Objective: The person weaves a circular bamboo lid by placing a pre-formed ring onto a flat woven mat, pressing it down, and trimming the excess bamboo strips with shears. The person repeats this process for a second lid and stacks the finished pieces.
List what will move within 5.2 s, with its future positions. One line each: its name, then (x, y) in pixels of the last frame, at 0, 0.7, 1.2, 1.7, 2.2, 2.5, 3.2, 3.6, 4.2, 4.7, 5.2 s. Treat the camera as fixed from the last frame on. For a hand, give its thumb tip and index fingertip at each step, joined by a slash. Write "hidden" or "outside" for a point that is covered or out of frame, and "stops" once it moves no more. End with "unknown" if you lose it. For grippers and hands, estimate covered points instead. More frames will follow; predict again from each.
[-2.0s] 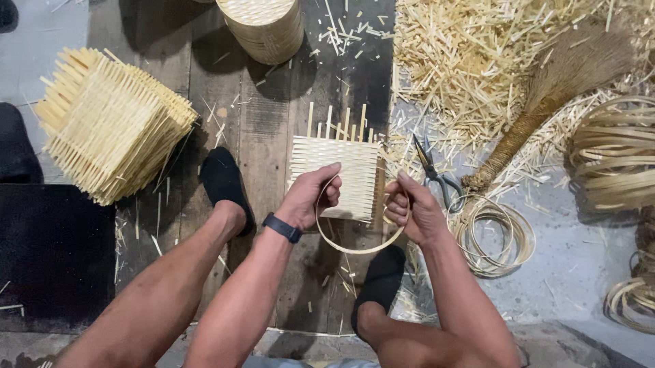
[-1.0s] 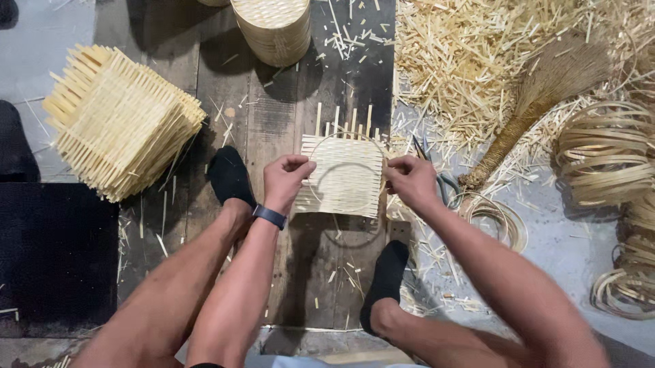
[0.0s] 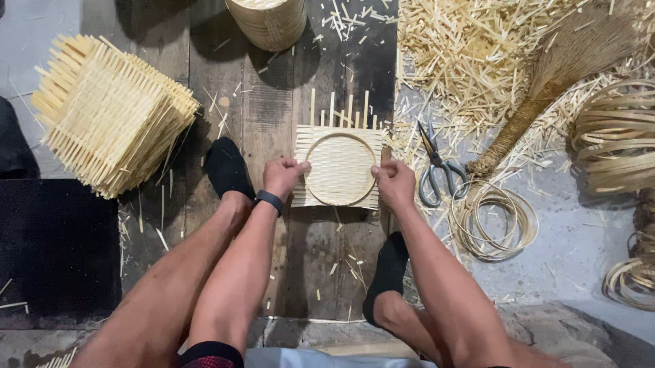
left hand: (307, 165)/(298, 168) (308, 161)/(301, 157) (308, 163)/(301, 158) (305, 166)/(300, 162) (335, 148)/(329, 137) (349, 139)/(347, 136) (347, 137)/(346, 132) (346, 136)/(345, 134) (342, 135)/(337, 137) (309, 143)/(304, 144) (304, 154)/(302, 156)
right hand: (375, 169)/(384, 164) (374, 164)/(378, 160) (373, 165)/(378, 160) (372, 169)/(377, 165) (338, 199)/(336, 211) (340, 204)/(338, 215) (339, 202)/(338, 214) (340, 203)/(342, 219) (356, 133)/(359, 141) (326, 134)/(340, 135) (332, 137)/(337, 135)

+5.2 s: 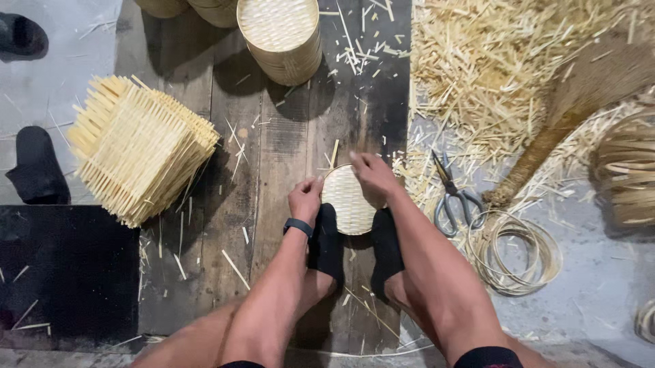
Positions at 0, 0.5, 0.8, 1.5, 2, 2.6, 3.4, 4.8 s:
thin bamboo ring: (353, 199) (352, 207) (348, 204) (353, 198) (371, 196) (379, 202) (384, 199) (378, 202)
round dark wooden mold with block handle: hidden (352, 202) (348, 201) (351, 196) (368, 195) (381, 201) (386, 200) (379, 201)
metal shears: (451, 190) (451, 190) (451, 190) (451, 190) (451, 190) (448, 190) (422, 201) (414, 193)
left hand: (319, 179)/(317, 181) (286, 196)/(283, 194) (299, 207)/(294, 201) (308, 196)/(303, 190) (308, 195)/(299, 187) (398, 218)/(361, 186) (397, 220)/(369, 183) (384, 216)/(366, 183)
right hand: (347, 165)/(352, 162) (344, 242)/(342, 233) (418, 201)/(421, 183) (350, 226)/(348, 182) (353, 217)/(369, 186) (448, 220)/(468, 203) (426, 216)/(447, 211) (425, 208)/(440, 200)

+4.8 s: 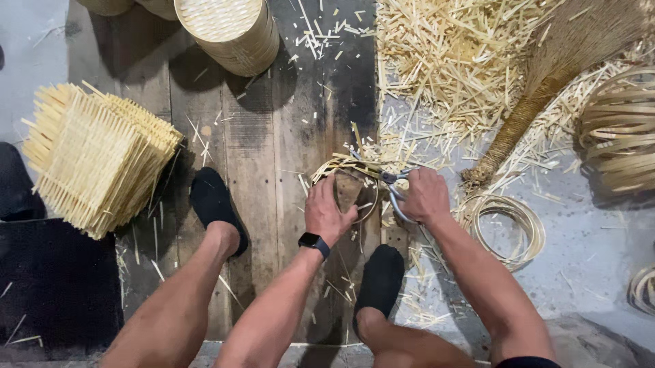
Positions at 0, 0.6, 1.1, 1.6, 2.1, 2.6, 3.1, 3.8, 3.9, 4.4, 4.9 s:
thin bamboo ring: (347, 192) (345, 196) (344, 199) (340, 197) (338, 199) (333, 198) (335, 200) (341, 201) (340, 202) (341, 204) (348, 207)
round dark wooden mold with block handle: (348, 191) (347, 195) (347, 198) (343, 197) (341, 199) (337, 197) (338, 198) (343, 200) (343, 201) (344, 204) (349, 207)
metal shears: (389, 179) (396, 191) (397, 189) (394, 189) (392, 196) (389, 192) (427, 195) (389, 197) (389, 197) (387, 192) (428, 184)
left hand: (353, 207)/(331, 174) (352, 210)/(333, 176) (342, 219)/(343, 180) (355, 221)/(345, 179) (345, 227)/(354, 189) (351, 213)/(325, 175) (358, 210)/(328, 178) (355, 221)/(347, 181) (355, 222)/(348, 181) (354, 227)/(355, 183) (352, 201)/(329, 181)
right hand: (400, 194)/(416, 185) (405, 203)/(418, 202) (406, 201)/(421, 192) (411, 196)/(419, 190) (402, 205)/(424, 197) (404, 200)/(415, 193) (420, 207)/(436, 203) (413, 208)/(422, 199) (414, 209)/(422, 199) (411, 205)/(419, 193) (433, 211)/(457, 192)

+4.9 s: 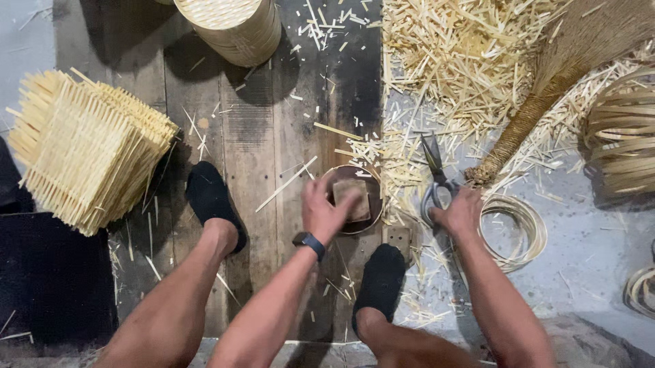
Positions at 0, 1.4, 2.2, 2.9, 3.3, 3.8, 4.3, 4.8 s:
thin bamboo ring: (351, 199) (354, 209) (353, 201) (347, 206) (349, 207) (318, 200) (316, 196) (316, 168)
woven bamboo mat: hidden hidden hidden hidden hidden (318, 200) (318, 196) (316, 168)
round dark wooden mold with block handle: (352, 199) (355, 210) (354, 200) (357, 207) (357, 211) (428, 184) (423, 186) (423, 187)
metal shears: (440, 179) (427, 161) stops
left hand: (356, 194)/(332, 173) (324, 208)/(319, 212) (337, 222)/(341, 228) (336, 207)/(328, 196) (329, 202)/(331, 196) (285, 186)/(288, 190) (291, 179)/(276, 173) (335, 209)/(335, 191)
right hand: (436, 205)/(462, 186) (386, 213)/(387, 212) (374, 222)/(371, 224) (346, 229)/(378, 185) (356, 213)/(371, 206) (412, 193)/(457, 173) (407, 192)/(449, 169) (407, 193)/(449, 169)

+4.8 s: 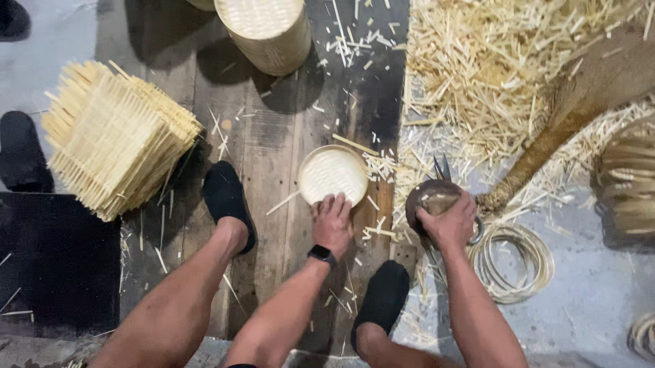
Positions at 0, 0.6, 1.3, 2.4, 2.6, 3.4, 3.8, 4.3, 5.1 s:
thin bamboo ring: (333, 178) outside outside outside stops
woven bamboo mat: (333, 178) outside outside outside stops
round dark wooden mold with block handle: (435, 205) (434, 201) (433, 199) (369, 191) (350, 193) (340, 193) (340, 192) (346, 195) (346, 195)
woven bamboo mat: (111, 136) (111, 136) (111, 136) (111, 136) (111, 136) (103, 116) (105, 115) (247, 121) (238, 130)
left hand: (348, 219)/(349, 202) (260, 41)/(268, 30) (253, 40)/(264, 30) (345, 182)/(343, 178) (324, 184)/(320, 177) (105, 140)/(92, 138) (64, 159)/(62, 161) (186, 154)/(186, 155) (204, 163)/(202, 164)
right hand: (419, 210)/(463, 190) (417, 209)/(462, 189) (417, 207)/(463, 187) (412, 184)/(391, 185) (369, 196)/(372, 193) (361, 198)/(360, 195) (360, 197)/(359, 197) (397, 180)/(397, 178) (394, 193)/(388, 194)

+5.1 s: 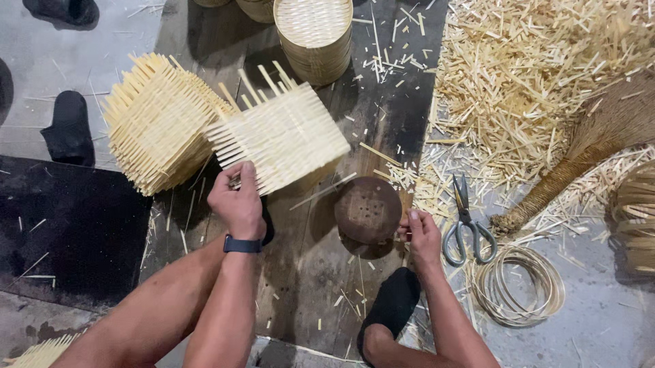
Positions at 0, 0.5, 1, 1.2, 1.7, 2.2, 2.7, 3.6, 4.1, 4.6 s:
woven bamboo mat: (278, 138) (263, 105) (372, 195) (371, 208) (368, 207) (370, 207) (371, 205) (377, 201) (376, 186) (376, 186)
left hand: (247, 164)/(244, 165) (238, 142)/(234, 139) (332, 199)/(331, 196) (334, 212)/(329, 209) (338, 211)/(334, 205) (333, 211)/(304, 214) (362, 237)/(358, 240) (369, 234)/(366, 235) (447, 258)/(444, 248) (448, 248)/(461, 249)
right hand: (414, 214)/(407, 214) (416, 215)/(412, 215) (421, 211)/(407, 207) (399, 220)/(402, 216) (397, 223)/(402, 220) (400, 223)/(405, 218) (401, 220)/(407, 215) (550, 252)/(579, 253) (594, 269)/(570, 262) (455, 281)/(467, 269)

